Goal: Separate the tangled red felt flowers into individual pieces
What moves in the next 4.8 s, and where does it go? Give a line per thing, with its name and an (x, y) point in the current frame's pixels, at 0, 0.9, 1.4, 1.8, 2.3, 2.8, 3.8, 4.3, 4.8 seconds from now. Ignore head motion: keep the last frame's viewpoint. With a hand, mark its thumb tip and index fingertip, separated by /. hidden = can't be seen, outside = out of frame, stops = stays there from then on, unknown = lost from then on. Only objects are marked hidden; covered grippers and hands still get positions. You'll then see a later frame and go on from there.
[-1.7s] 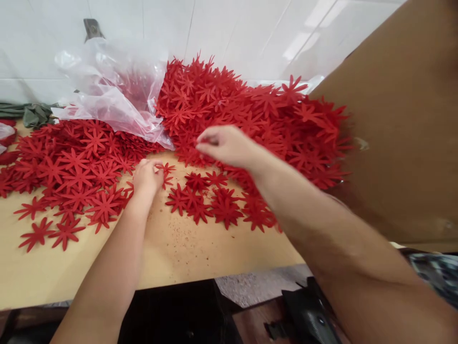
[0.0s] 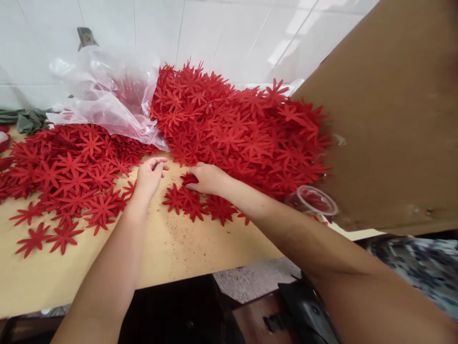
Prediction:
small stack of red felt flowers: (190, 180) (175, 162) (179, 162) (184, 165) (182, 165) (176, 167) (184, 163) (178, 166) (179, 165)
left hand: (163, 165)/(168, 161) (172, 164)/(173, 161) (174, 165)/(175, 161) (178, 159)/(176, 166) (180, 163)/(179, 157) (163, 157)/(161, 158) (181, 166)/(179, 166) (178, 167)/(177, 166) (177, 165)/(174, 167)
right hand: (187, 184)/(190, 178) (175, 166)/(179, 163) (178, 166)/(178, 162) (180, 160)/(183, 165) (174, 168)/(171, 171) (174, 168)/(174, 172) (184, 160)/(189, 164) (191, 156)/(195, 162) (190, 160)/(194, 157)

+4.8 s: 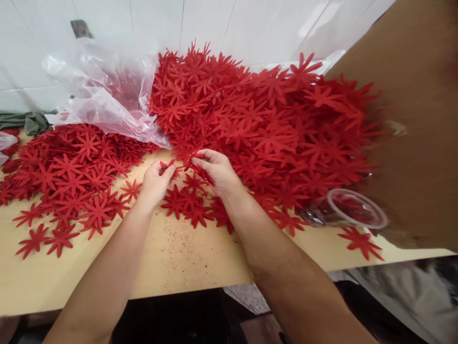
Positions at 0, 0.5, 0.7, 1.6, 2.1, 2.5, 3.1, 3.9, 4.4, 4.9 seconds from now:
small stack of red felt flowers: (175, 166) (176, 166) (178, 162) (219, 152) (207, 156) (186, 159) (187, 161) (180, 160) (184, 165) (185, 166)
left hand: (176, 165)/(172, 168) (180, 169)/(177, 166) (179, 168)/(175, 165) (193, 12)/(182, 25) (209, 144)/(200, 143) (193, 165)/(192, 164) (190, 163)/(188, 165) (182, 156)/(180, 169) (186, 164)/(188, 165) (187, 156)/(185, 170)
right hand: (189, 160)/(195, 156) (190, 154)/(197, 160) (186, 160)/(193, 158) (225, 128)/(214, 146) (207, 140)/(207, 152) (190, 156)/(193, 154) (200, 150)/(206, 152) (198, 148)/(203, 163) (196, 154)/(194, 160) (181, 167)/(183, 165)

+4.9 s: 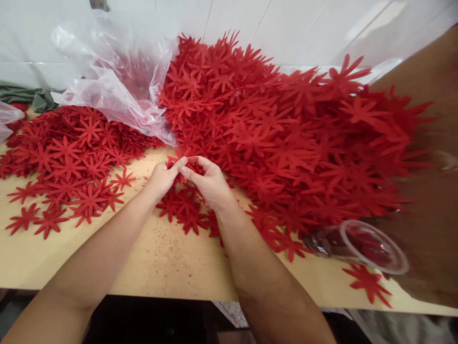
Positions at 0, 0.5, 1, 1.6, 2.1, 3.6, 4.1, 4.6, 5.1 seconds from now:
small stack of red felt flowers: (185, 166) (180, 160) (188, 161) (186, 161) (185, 161) (186, 161) (186, 165) (191, 164) (194, 159)
left hand: (189, 156)/(185, 170) (189, 159)/(188, 162) (188, 153)/(188, 174) (193, 167)/(190, 162) (191, 165)/(188, 161) (190, 157)/(184, 168) (198, 172)/(193, 165) (198, 177)/(199, 168) (194, 166)/(191, 164)
right hand: (180, 168)/(184, 165) (203, 158)/(209, 153) (189, 159)/(192, 163) (203, 151)/(201, 160) unknown

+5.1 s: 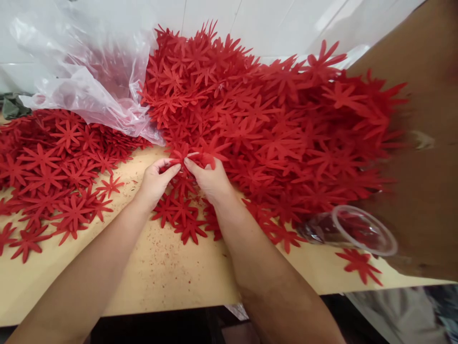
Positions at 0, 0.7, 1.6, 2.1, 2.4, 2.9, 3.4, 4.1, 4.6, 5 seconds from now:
small stack of red felt flowers: (182, 159) (182, 161) (175, 164) (174, 164) (177, 163) (177, 163) (177, 160) (179, 159) (181, 156) (179, 161)
left hand: (183, 166)/(179, 164) (181, 157)/(170, 169) (180, 166)/(176, 160) (166, 162)/(171, 158) (176, 167)/(176, 161) (178, 156)/(174, 165) (181, 165)/(177, 163) (180, 160)/(176, 162) (182, 159)/(179, 161) (176, 160)/(177, 158)
right hand: (181, 158)/(186, 159) (187, 150)/(183, 155) (175, 163)/(178, 164) (188, 151)/(192, 158) (190, 155)/(197, 155) (176, 165)/(181, 162) (181, 156)/(182, 167) (185, 155)/(188, 157) (187, 152)/(187, 163) (189, 151)/(190, 162)

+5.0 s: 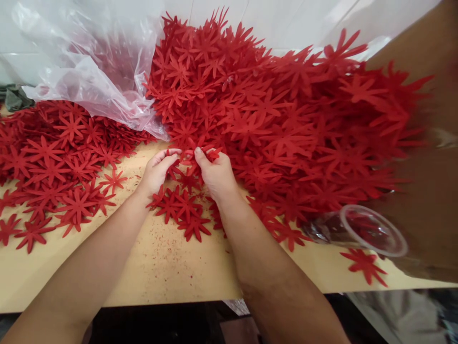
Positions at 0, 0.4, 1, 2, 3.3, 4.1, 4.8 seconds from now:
small stack of red felt flowers: (184, 156) (183, 156) (177, 155) (177, 159) (174, 157) (181, 153) (181, 155)
left hand: (180, 155)/(181, 152) (185, 155)/(180, 155) (178, 157)/(172, 156) (173, 145)/(174, 149) (170, 146)/(179, 156) (183, 159)/(181, 158) (184, 163)/(185, 158)
right hand: (194, 145)/(195, 157) (184, 154)/(185, 158) (180, 155)/(185, 159) (171, 162)/(182, 156) (177, 152)/(180, 152) (192, 136)/(200, 138) (180, 159)/(189, 153)

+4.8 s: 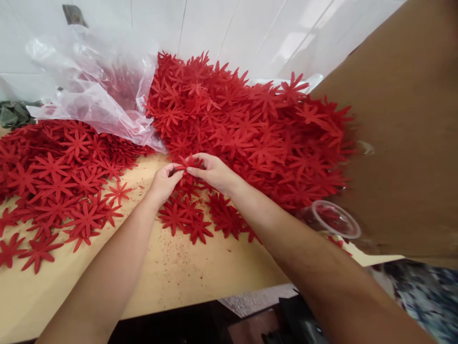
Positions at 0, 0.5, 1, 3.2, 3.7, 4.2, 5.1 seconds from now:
small stack of red felt flowers: (183, 166) (181, 170) (185, 167) (244, 198) (244, 198) (244, 198) (189, 182)
right hand: (184, 170)/(189, 165) (198, 149)/(210, 160) (197, 152)/(204, 168) unknown

